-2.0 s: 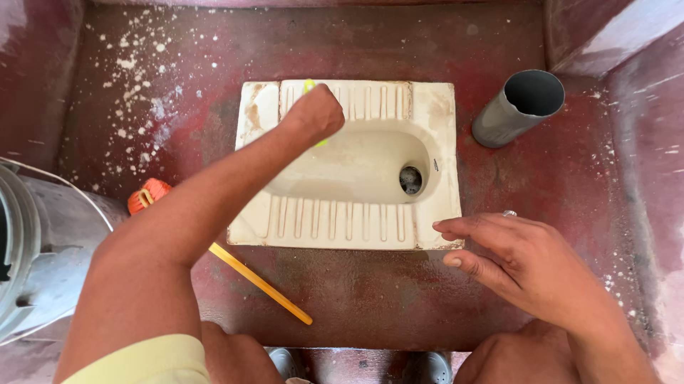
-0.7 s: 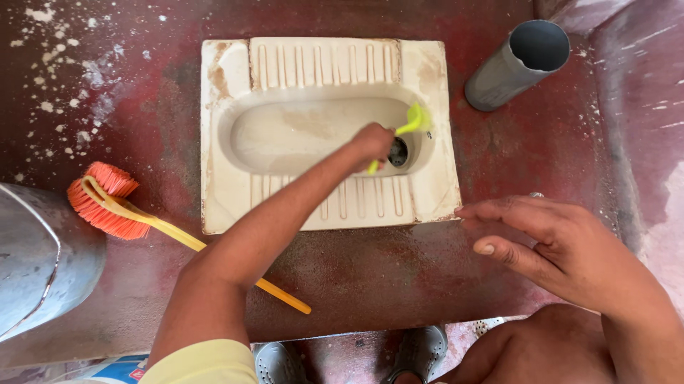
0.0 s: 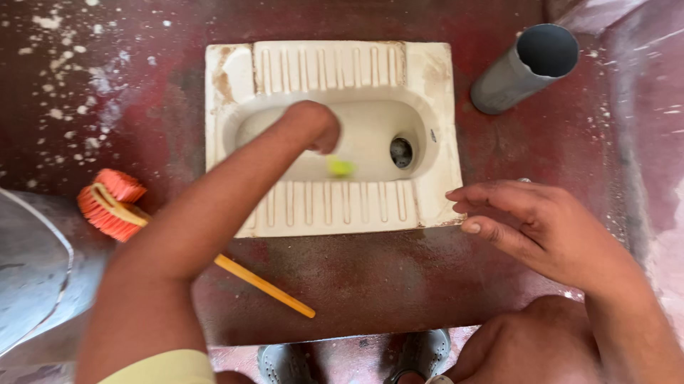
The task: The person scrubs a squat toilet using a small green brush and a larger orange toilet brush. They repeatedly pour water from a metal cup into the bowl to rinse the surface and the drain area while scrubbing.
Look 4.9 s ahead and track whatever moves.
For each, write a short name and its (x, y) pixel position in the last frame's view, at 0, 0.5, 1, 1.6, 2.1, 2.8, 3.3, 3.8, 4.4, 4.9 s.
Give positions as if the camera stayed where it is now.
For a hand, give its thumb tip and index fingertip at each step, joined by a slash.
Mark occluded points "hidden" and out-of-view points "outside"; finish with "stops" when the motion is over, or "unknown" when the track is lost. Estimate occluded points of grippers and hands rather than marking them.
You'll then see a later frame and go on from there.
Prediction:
small lime green brush: (335, 158) (241, 125) (266, 109) (332, 121) (306, 121) (245, 116) (353, 123) (252, 133) (339, 156) (321, 156)
left hand: (315, 144)/(314, 142) (246, 127)/(238, 128) (260, 118)/(260, 119) (330, 125)/(333, 123) (306, 126)/(302, 125) (251, 120)/(241, 111) (355, 130)/(346, 124) (255, 133)/(247, 127) (334, 152)/(323, 149) (318, 157)/(309, 154)
right hand: (467, 226)/(455, 196) (458, 231)/(449, 197) (475, 243)/(467, 209) (486, 254)/(475, 216) (481, 249)/(470, 213) (474, 240)/(463, 205) (464, 246)/(454, 205) (465, 252)/(456, 214) (476, 206)/(460, 173) (519, 80)/(577, 27)

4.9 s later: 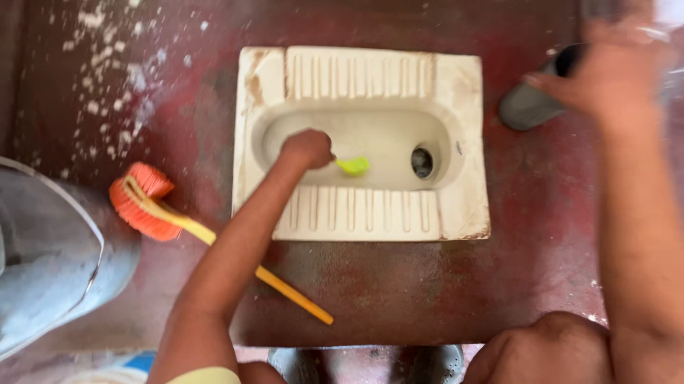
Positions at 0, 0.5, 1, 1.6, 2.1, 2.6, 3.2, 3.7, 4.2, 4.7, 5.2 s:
small lime green brush: (336, 162) (268, 147) (352, 160) (303, 136) (359, 150) (288, 129) (412, 123) (418, 128) (410, 151) (412, 147) (345, 118)
tall gray mug: (540, 94) (527, 57) (529, 44) (545, 35) (535, 37) (547, 29) (565, 19) (575, 20) (566, 17) (557, 11) (536, 23)
left hand: (333, 163)/(323, 161) (263, 144)/(252, 143) (352, 157)/(340, 166) (298, 135)/(289, 131) (360, 152)/(350, 146) (292, 129)/(280, 121) (405, 129)/(404, 133) (416, 129)/(414, 134) (413, 145)/(407, 156) (401, 149)/(398, 156) (347, 129)/(337, 128)
right hand: (536, 88)/(593, 37) (533, 84)/(563, 64) (526, 64)/(555, 52) (530, 61)/(562, 51) (528, 56)/(559, 48) (529, 58)/(556, 44) (530, 50)/(559, 37) (533, 48)/(563, 36) (530, 48)/(557, 34) (527, 45)/(557, 32) (511, 69)/(525, 49)

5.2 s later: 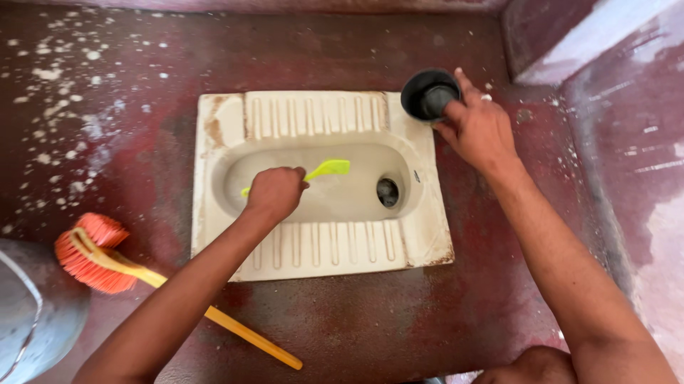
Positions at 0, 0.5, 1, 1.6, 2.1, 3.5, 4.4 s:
small lime green brush: (303, 177) (272, 196) (250, 179) (229, 171) (232, 167) (249, 178) (265, 189)
tall gray mug: (433, 96) (415, 89) (344, 66) (296, 92) (304, 82) (593, 130) (577, 144)
left hand: (306, 187)/(296, 186) (277, 201)/(266, 203) (256, 186)/(249, 180) (233, 176)/(224, 172) (240, 174)/(232, 167) (236, 188)/(234, 178) (262, 206)/(264, 183)
right hand: (439, 128)/(447, 112) (425, 124)/(433, 114) (367, 105)/(369, 97) (321, 122)/(325, 119) (324, 115)/(327, 111) (597, 133)/(621, 134) (426, 157)/(431, 145)

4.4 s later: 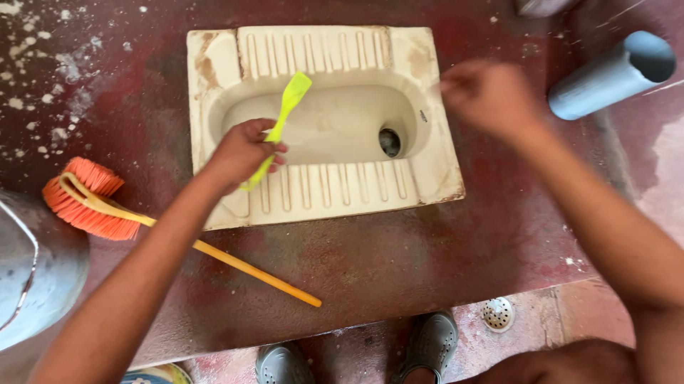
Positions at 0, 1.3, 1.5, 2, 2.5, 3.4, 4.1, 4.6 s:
small lime green brush: (278, 128) (370, 111) (401, 114) (324, 122) (275, 129) (320, 150) (400, 97) (402, 126)
left hand: (276, 145)/(275, 123) (281, 96)/(279, 84) (280, 92)/(280, 81) (260, 72)/(260, 65) (236, 47)/(235, 47) (229, 50)/(228, 55) (253, 54)/(248, 57) (262, 63)/(259, 67)
right hand: (445, 91)/(450, 80) (379, 112)/(368, 116) (407, 114)/(399, 113) (335, 117)/(324, 119) (278, 125)/(274, 127) (324, 150)/(334, 153) (392, 117)/(393, 119) (403, 130)/(406, 133)

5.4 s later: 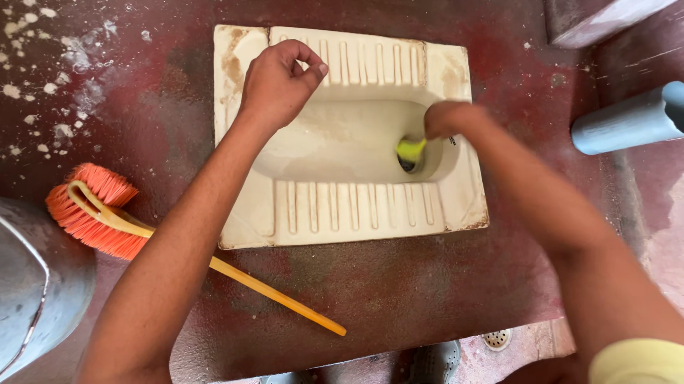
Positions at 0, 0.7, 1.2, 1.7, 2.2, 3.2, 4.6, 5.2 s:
small lime green brush: (424, 141) (520, 111) (542, 118) (625, 234) (601, 250) stops
long orange toilet brush: (212, 262) (212, 262) (212, 262) (212, 262) (212, 262) (212, 262) outside hidden
left hand: (320, 71)/(313, 73) (332, 74)/(328, 74) (420, 133)/(425, 126) (504, 256)/(509, 243) outside unknown
right hand: (434, 141)/(441, 138) (531, 122)/(531, 112) (552, 126)/(566, 114) (643, 249)/(653, 237) outside outside unknown

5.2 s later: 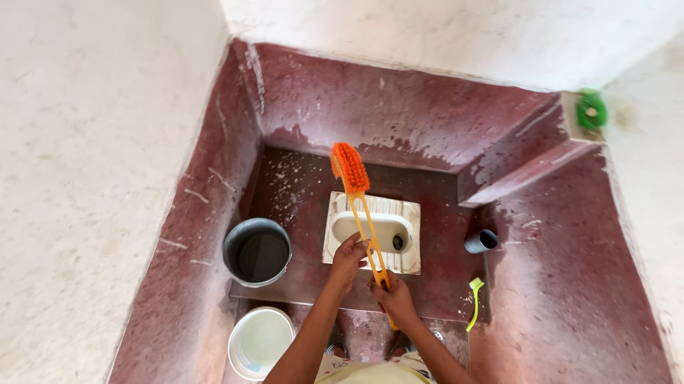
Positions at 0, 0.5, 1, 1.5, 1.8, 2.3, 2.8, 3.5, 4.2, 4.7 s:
long orange toilet brush: (366, 230) (398, 234) (461, 261) (479, 260) (458, 243) (440, 232) (408, 215) (433, 255) (418, 260) (377, 234)
left hand: (364, 242)/(360, 231) (402, 241)/(414, 238) (469, 260)/(473, 263) (461, 272)/(460, 269) (407, 274)/(407, 273) (375, 255)/(378, 257) (412, 244)/(414, 234) (434, 272)/(435, 266) (427, 283)/(420, 271) (378, 271)/(372, 265)
right hand: (368, 285)/(373, 283) (406, 298)/(405, 291) (484, 322)/(479, 304) (508, 300)/(494, 295) (481, 274)/(468, 271) (455, 259)/(443, 260) (422, 263)/(413, 260) (433, 289)/(437, 284) (438, 289)/(436, 282) (387, 248)/(387, 246)

